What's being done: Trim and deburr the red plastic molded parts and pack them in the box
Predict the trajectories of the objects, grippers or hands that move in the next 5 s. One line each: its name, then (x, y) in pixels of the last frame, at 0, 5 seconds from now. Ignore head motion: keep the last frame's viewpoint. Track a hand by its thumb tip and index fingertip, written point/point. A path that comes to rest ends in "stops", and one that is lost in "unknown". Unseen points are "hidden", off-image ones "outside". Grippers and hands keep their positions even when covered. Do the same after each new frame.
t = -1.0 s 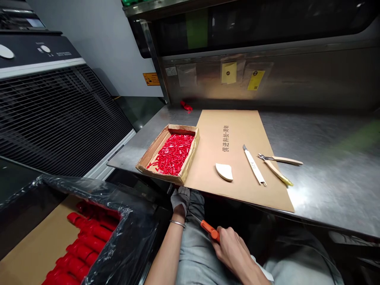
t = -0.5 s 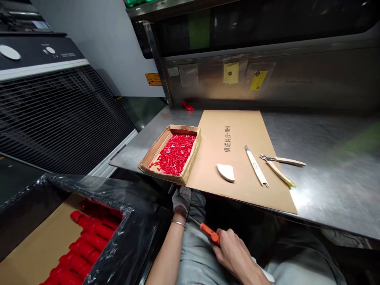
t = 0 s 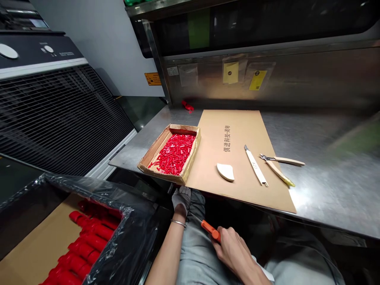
orange-handled screwdriver: (206, 226) (229, 238)
left hand: (178, 184)/(182, 181) (191, 203)/(192, 204)
right hand: (215, 240)/(220, 240) (224, 247)/(223, 247)

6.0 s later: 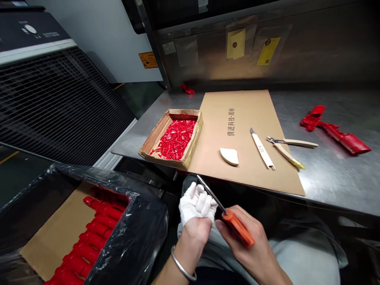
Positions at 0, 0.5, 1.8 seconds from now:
orange-handled screwdriver: (228, 215) (222, 232) (219, 235)
left hand: (192, 186)/(197, 187) (172, 179)/(172, 186) (177, 184)/(178, 190)
right hand: (223, 226)/(224, 225) (236, 245)/(241, 248) (232, 245)/(237, 249)

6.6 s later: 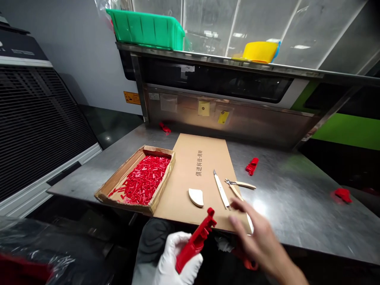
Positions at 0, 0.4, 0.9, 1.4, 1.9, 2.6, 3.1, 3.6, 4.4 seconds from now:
beige-handled cutting pliers: (237, 188) (240, 186) outside outside outside outside outside outside outside
red plastic molded part: (196, 241) (172, 272) (174, 278) (180, 283) outside outside (183, 283) (177, 283) (178, 283)
left hand: (199, 255)/(190, 242) (151, 252)/(166, 250) (170, 228)/(180, 232) (186, 240)/(189, 241) (195, 244)/(195, 249) (197, 243)/(194, 252) (191, 240)/(185, 250) (186, 239)/(180, 250) (190, 242)/(185, 250)
right hand: (233, 214)/(232, 198) (241, 193)/(245, 183) outside/(209, 260) outside/(202, 270) outside outside/(210, 278) outside/(209, 283) (205, 284)/outside outside

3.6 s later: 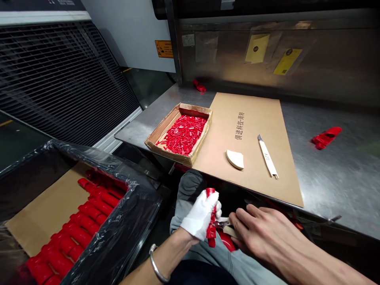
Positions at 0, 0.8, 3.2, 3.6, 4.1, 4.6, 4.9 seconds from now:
beige-handled cutting pliers: (229, 227) (228, 229) (309, 193) (329, 128) (314, 154) (280, 214) (269, 254)
red plastic molded part: (211, 219) (212, 218) (208, 163) (252, 159) (252, 156) (252, 152) (252, 152)
red plastic molded part: (326, 138) (326, 138) (326, 138) (332, 129) (289, 166) (226, 194) (210, 212)
left hand: (222, 191)/(214, 197) (226, 194)/(219, 199) (234, 118)/(229, 133) (266, 131)/(259, 126) (281, 134)/(279, 140) (222, 156)/(229, 164) (213, 174)/(223, 170)
right hand: (239, 227)/(240, 229) (241, 231)/(239, 231) (322, 185)/(310, 166) (318, 131)/(331, 132) unknown

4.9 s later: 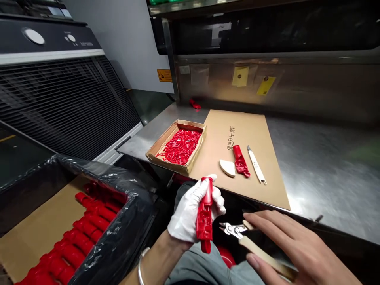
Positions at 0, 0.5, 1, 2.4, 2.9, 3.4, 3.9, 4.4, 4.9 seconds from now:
beige-handled cutting pliers: (249, 240) (250, 243) (246, 238) (250, 233) (256, 232) (245, 220) (229, 208) (165, 167) (146, 122)
red plastic molded part: (205, 215) (219, 224) (219, 226) (225, 222) (226, 220) (219, 213) (206, 203) (167, 191) (160, 196)
left hand: (206, 179)/(214, 176) (226, 192)/(228, 191) (232, 198)/(230, 206) (234, 193)/(231, 196) (232, 191)/(232, 194) (228, 186)/(226, 189) (212, 178)/(213, 179) (171, 168)/(179, 167) (167, 174)/(176, 169)
right hand: (255, 250)/(246, 217) (247, 252)/(238, 219) (250, 244)/(239, 224) (246, 243)/(248, 240) (249, 244)/(249, 234) (251, 232)/(239, 220) (226, 223)/(235, 224) (204, 195)/(209, 199) (190, 142)/(194, 137)

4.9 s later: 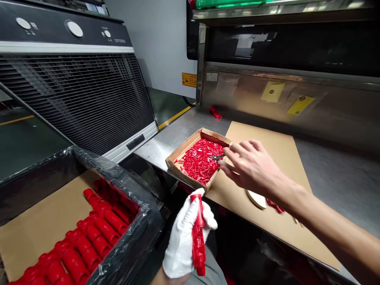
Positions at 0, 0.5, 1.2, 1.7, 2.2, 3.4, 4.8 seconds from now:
beige-handled cutting pliers: (226, 161) (329, 193) (379, 226) stops
cream utility knife: (296, 220) (296, 220) (305, 191) (310, 284) outside (288, 283) (276, 267)
red plastic molded part: (198, 235) (206, 219) (222, 256) (255, 268) (253, 273) (239, 254) (241, 255)
left hand: (198, 199)/(205, 192) (206, 190)/(207, 180) (223, 229)/(226, 217) (266, 282)/(261, 269) outside/(260, 279) (251, 266)/(244, 248) (249, 258)/(243, 243)
right hand: (224, 163)/(227, 156) (311, 195)/(320, 194) (299, 196)/(299, 200) outside/(298, 274) outside/(289, 269) outside/(279, 268) (263, 268)/(265, 281)

